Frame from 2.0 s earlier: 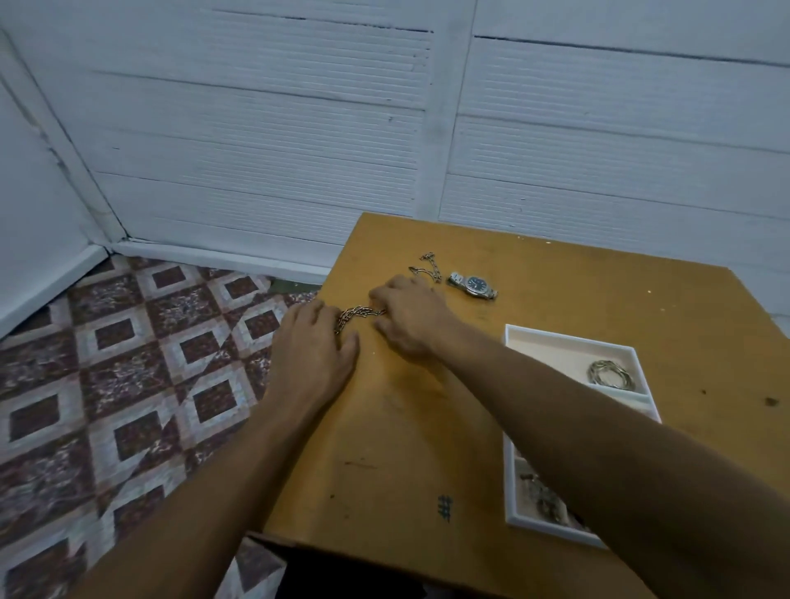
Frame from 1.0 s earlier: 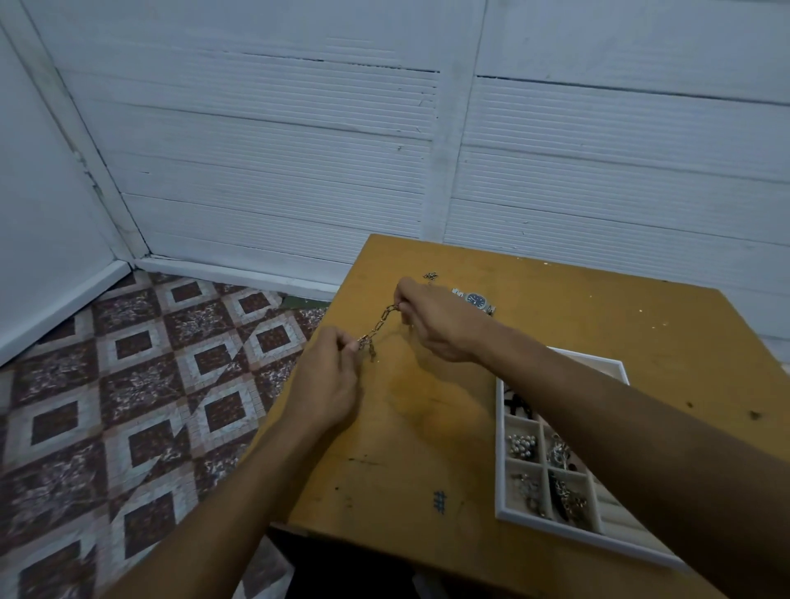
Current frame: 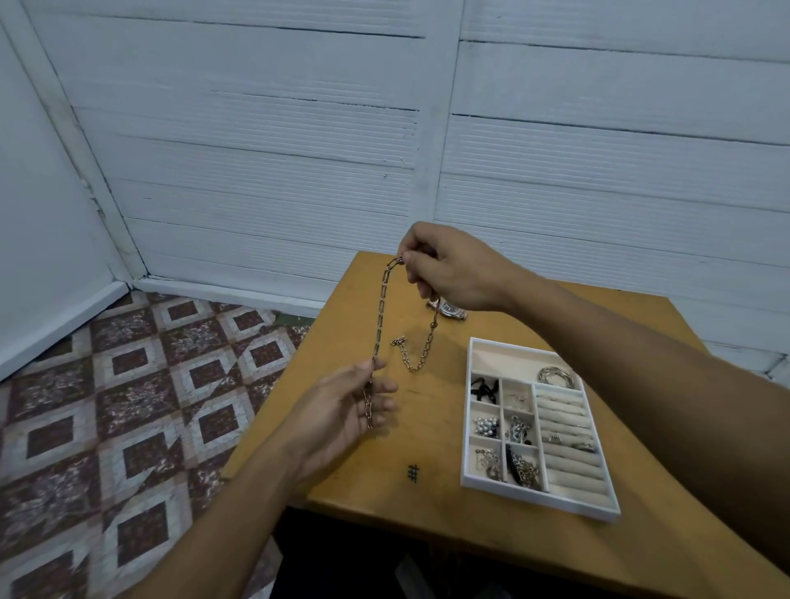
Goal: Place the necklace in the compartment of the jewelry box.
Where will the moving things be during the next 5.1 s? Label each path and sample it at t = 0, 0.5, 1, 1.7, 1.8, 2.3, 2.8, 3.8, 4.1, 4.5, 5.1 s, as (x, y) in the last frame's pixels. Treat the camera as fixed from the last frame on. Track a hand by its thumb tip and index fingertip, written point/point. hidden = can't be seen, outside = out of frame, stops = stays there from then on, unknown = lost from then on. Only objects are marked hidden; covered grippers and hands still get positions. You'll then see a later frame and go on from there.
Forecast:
metal chain-link necklace: (386, 282) (390, 276) (393, 315) (375, 342) (377, 338) (389, 319) (400, 319) (376, 296) (365, 293) (381, 301) (466, 352)
left hand: (372, 364)/(392, 363) (380, 365)/(394, 374) (325, 295)/(344, 288) (307, 261)/(308, 258) (297, 254)/(299, 252) (368, 260)/(390, 275) (400, 279)/(418, 307) (347, 248)/(367, 245) (321, 235)/(338, 228) (362, 245)/(381, 245) (470, 313)/(490, 320)
right hand: (404, 251)/(400, 261) (410, 243)/(404, 253) (406, 309)/(404, 320) (421, 386)/(418, 393) (427, 384)/(424, 391) (399, 299)/(399, 310) (408, 272)/(407, 280) (415, 362)/(416, 350) (450, 381)/(443, 385) (457, 327)/(456, 346) (465, 289)/(468, 297)

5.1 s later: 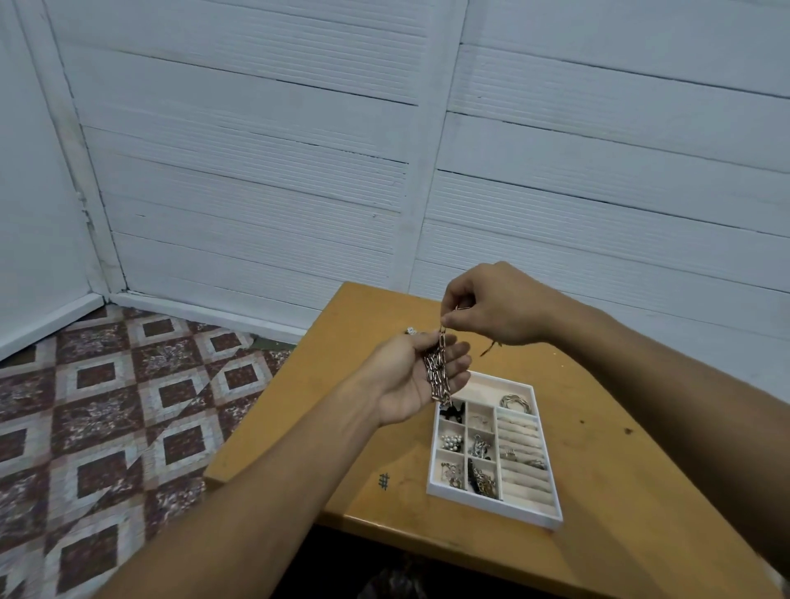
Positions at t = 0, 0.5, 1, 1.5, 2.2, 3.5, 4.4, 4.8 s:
metal chain-link necklace: (437, 368) (447, 382) (428, 352) (423, 342) (446, 354) (488, 410) (482, 394) (480, 388)
left hand: (442, 335)/(458, 341) (464, 349)/(472, 355) (417, 315)/(432, 319) (402, 321)/(422, 318) (440, 309)/(457, 318) (516, 337)/(529, 408) (501, 371)/(503, 388) (504, 355)/(504, 380)
right hand: (439, 314)/(441, 321) (445, 318)/(446, 318) (476, 344)/(473, 336) (464, 380)/(461, 371) (482, 378)/(477, 368) (499, 410)/(489, 398) (513, 397)/(514, 389) (504, 394)/(492, 383)

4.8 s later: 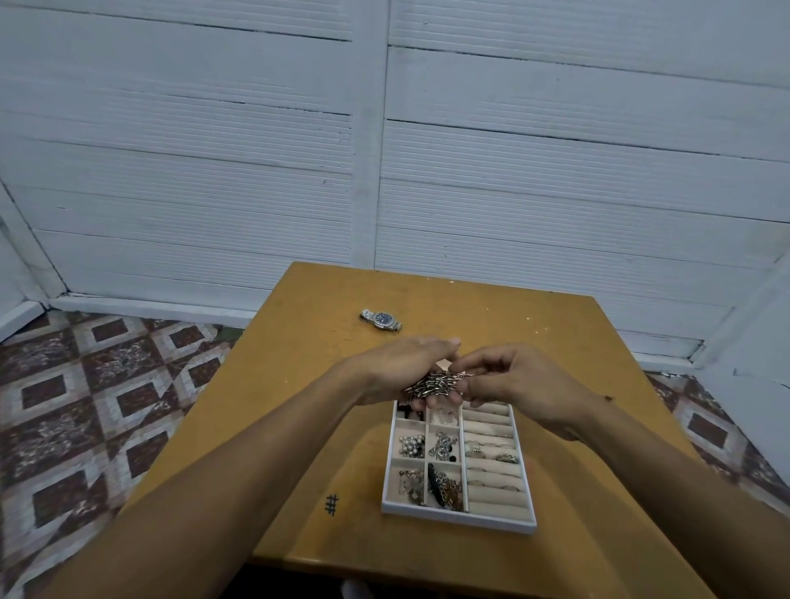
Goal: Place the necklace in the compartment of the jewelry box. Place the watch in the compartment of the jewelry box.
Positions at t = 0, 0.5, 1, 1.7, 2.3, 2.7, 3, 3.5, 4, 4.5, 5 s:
metal chain-link necklace: (434, 384) (444, 381) (428, 357) (437, 372) (428, 368) stops
silver wristwatch with dark dial: (383, 320) (383, 320) (383, 320) (383, 320) (383, 320) (383, 320) (383, 320) (383, 320) (383, 320) (374, 320) (413, 322)
left hand: (460, 341)/(464, 368) (462, 352)/(467, 368) (428, 373)/(437, 357) (422, 362)/(436, 359) (417, 363)/(421, 354) (412, 362)/(416, 354) (408, 368)/(408, 358) (410, 361)/(405, 355) (379, 398)/(383, 385) (379, 409)/(385, 385) (393, 369)/(387, 354)
right hand: (461, 388)/(449, 375) (471, 382)/(464, 377) (444, 362)/(441, 356) (456, 370)/(451, 373) (429, 376)/(438, 367) (439, 364)/(447, 360) (441, 361)/(443, 357) (440, 358)/(444, 360) (387, 327)/(396, 311) (365, 321)/(379, 319) (408, 326)/(410, 321)

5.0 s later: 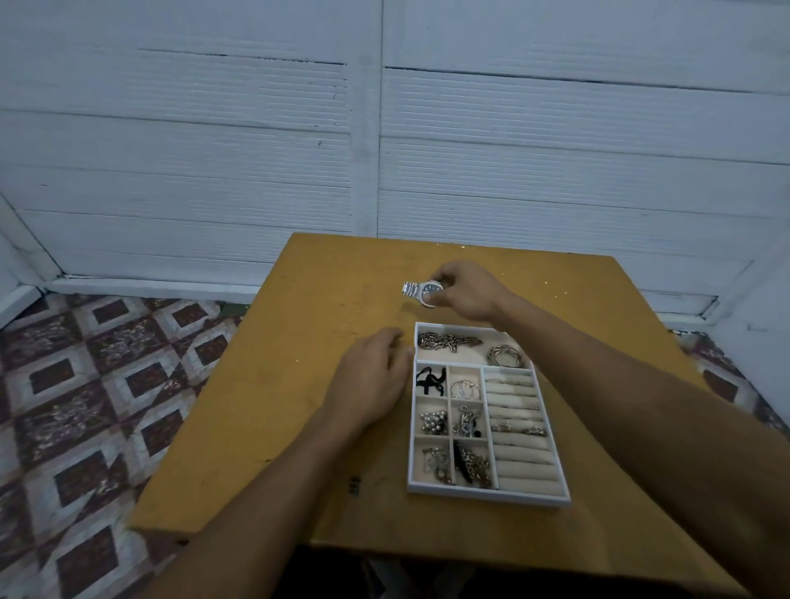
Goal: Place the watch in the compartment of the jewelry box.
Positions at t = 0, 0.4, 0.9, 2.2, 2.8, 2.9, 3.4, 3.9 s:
silver wristwatch with dark dial: (428, 293) (463, 337) (454, 351) (454, 352) stops
white jewelry box with compartments: (484, 408) (484, 408) (484, 408) (484, 408) (484, 408) (484, 408) (484, 408) (471, 348)
left hand: (411, 344)/(402, 328) (420, 347)/(423, 333) (439, 341)/(431, 341) (430, 349)/(432, 339) (426, 391)/(421, 356) (420, 403)/(414, 367) (415, 408)/(415, 372) (410, 347)/(411, 318)
right hand: (423, 297)/(425, 292) (461, 330)/(460, 327) (449, 345)/(447, 337) (468, 355)/(467, 355) (541, 404)/(546, 369) (546, 422)/(550, 388) (551, 435)/(536, 401) (535, 370)/(514, 349)

